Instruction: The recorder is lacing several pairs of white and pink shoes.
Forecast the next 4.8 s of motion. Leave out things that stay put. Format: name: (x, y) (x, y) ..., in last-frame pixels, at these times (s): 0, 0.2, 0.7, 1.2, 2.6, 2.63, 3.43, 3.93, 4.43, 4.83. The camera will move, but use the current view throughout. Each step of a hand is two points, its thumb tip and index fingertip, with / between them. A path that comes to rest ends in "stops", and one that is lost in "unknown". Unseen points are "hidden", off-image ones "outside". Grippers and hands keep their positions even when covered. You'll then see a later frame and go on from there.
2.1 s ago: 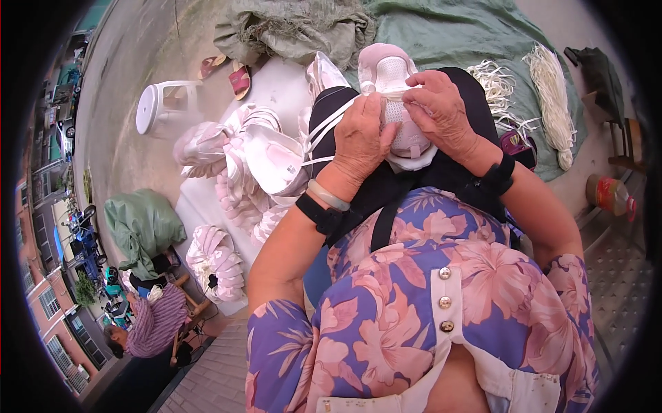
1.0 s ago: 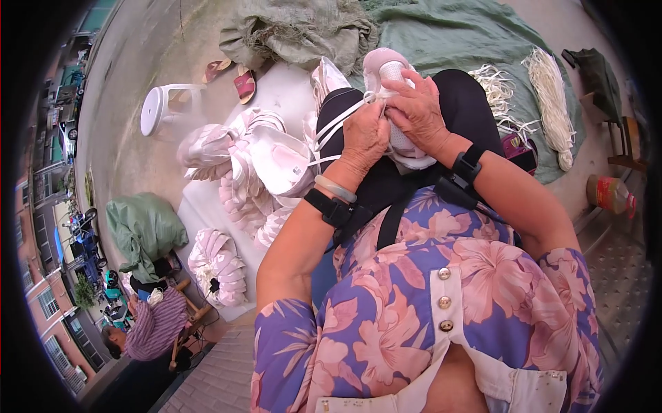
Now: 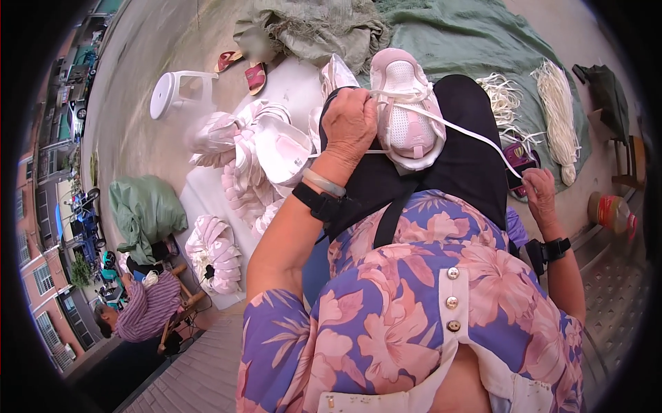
white flat shoelace: (403, 102) (401, 102) (400, 101) (392, 96) (411, 110) (411, 111) (419, 94) (422, 96) stops
left hand: (375, 103)/(370, 95) (368, 95)/(364, 84) (371, 98)/(371, 94) (339, 70)/(359, 74) (388, 106)/(383, 100) (394, 105)/(389, 100) (419, 104)/(414, 97) (421, 103)/(413, 98) (418, 103)/(415, 97) (410, 102)/(409, 97)
right hand: (528, 181)/(529, 177) (518, 174)/(516, 166) (449, 134)/(443, 112) (424, 118)/(438, 126) (472, 149)/(480, 124) (457, 142)/(465, 111) (429, 105)/(429, 101) (433, 104)/(430, 101) (429, 106)/(426, 102) (435, 113)/(433, 102)

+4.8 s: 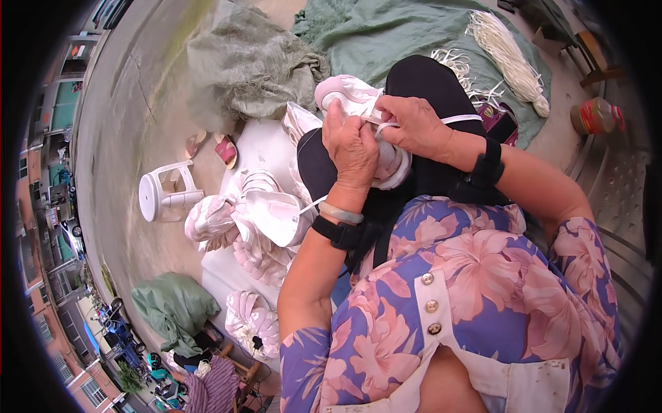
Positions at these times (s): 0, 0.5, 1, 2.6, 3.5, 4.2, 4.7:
white flat shoelace: (374, 119) (366, 124) stops
left hand: (365, 126)/(362, 122) (277, 244)/(274, 243) (312, 191)/(306, 179) (335, 193)/(334, 194) (262, 190)/(259, 186) (242, 275)/(244, 273) (331, 210)/(336, 218)
right hand: (390, 127)/(384, 116) (401, 123)/(394, 114) (388, 115)/(382, 101) (383, 113)/(386, 112) (419, 117)/(410, 107) (543, 77)/(540, 68) (439, 129)/(441, 137)

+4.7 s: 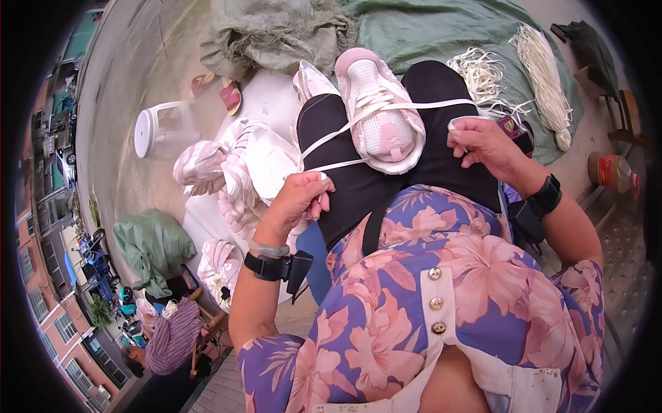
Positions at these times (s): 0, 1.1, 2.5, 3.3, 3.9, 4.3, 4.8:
left hand: (324, 181)/(327, 190) (339, 112)/(344, 116) (367, 132)/(351, 110) (358, 125)/(359, 113) (346, 119)/(340, 112) (340, 103)/(348, 105) (355, 114)/(356, 111)
right hand: (456, 128)/(457, 136) (402, 97)/(401, 95) (377, 120)/(375, 116) (392, 130)/(388, 126) (519, 152)/(519, 147) (438, 132)/(429, 114) (464, 124)/(468, 129)

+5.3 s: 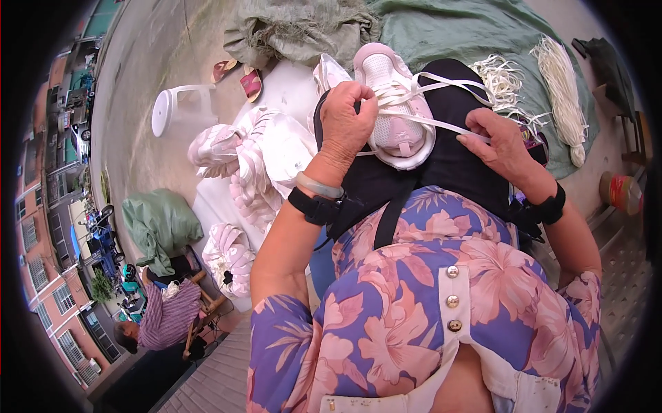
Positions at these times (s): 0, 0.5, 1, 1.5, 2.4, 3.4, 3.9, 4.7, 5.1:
white flat shoelace: (398, 101) (409, 93) (414, 87) (401, 93) (396, 94) (396, 96) (394, 95) (393, 88) (423, 96)
left hand: (372, 104)/(373, 98) (405, 103)/(402, 95) (410, 95)/(405, 89) (331, 130)/(329, 130) (368, 109)/(361, 110) (358, 152)/(353, 161) (329, 110)/(331, 105) (352, 88)/(350, 77) (400, 100)/(402, 95)
right hand: (463, 141)/(471, 127) (421, 114)/(419, 89) (422, 101)/(421, 87) (427, 105)/(426, 69) (416, 86)/(412, 82) (416, 106)/(414, 83) (420, 83)/(416, 81) (404, 50)/(386, 61) (580, 62)/(561, 45)

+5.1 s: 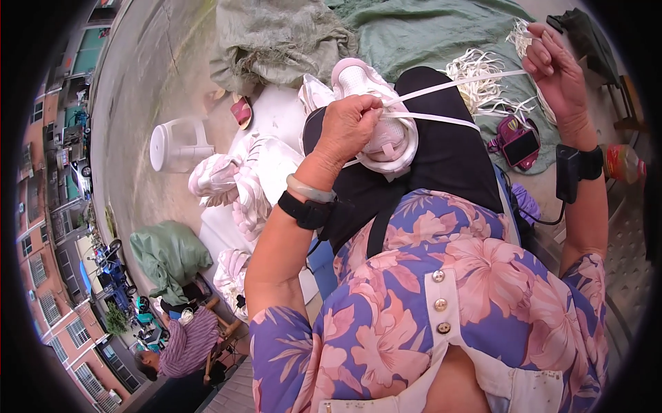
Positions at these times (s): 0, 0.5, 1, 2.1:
white flat shoelace: (397, 105) (399, 104) (369, 104) (368, 106)
left hand: (377, 112)/(379, 107) (387, 123)/(381, 118) (237, 93)/(241, 84) (152, 171)/(154, 168)
right hand: (546, 39)/(525, 26) (556, 70)/(539, 58) (570, 93)/(560, 81) (561, 88)/(556, 80)

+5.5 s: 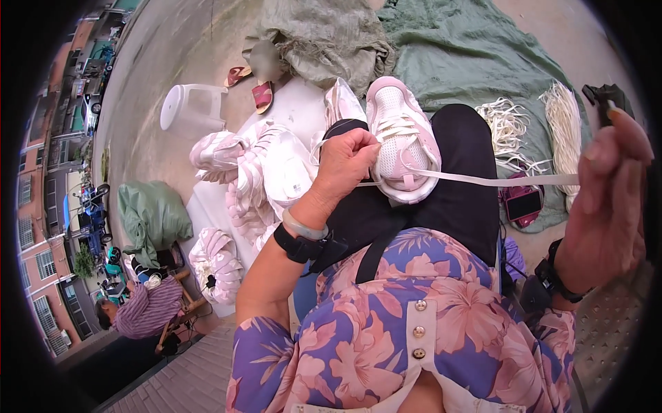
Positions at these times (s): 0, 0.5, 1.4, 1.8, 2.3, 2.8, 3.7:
left hand: (374, 148)/(376, 151) (376, 154)/(375, 150) (389, 147)/(386, 147) (386, 150)/(386, 142) (388, 144)/(387, 138) (381, 150)/(383, 139) (378, 147)/(375, 133)
right hand: (586, 138)/(560, 83) (574, 92)/(566, 79) (413, 151)/(408, 139) (410, 147)/(410, 141) (405, 145)/(406, 141) (508, 154)/(508, 155) (519, 169)/(520, 167)

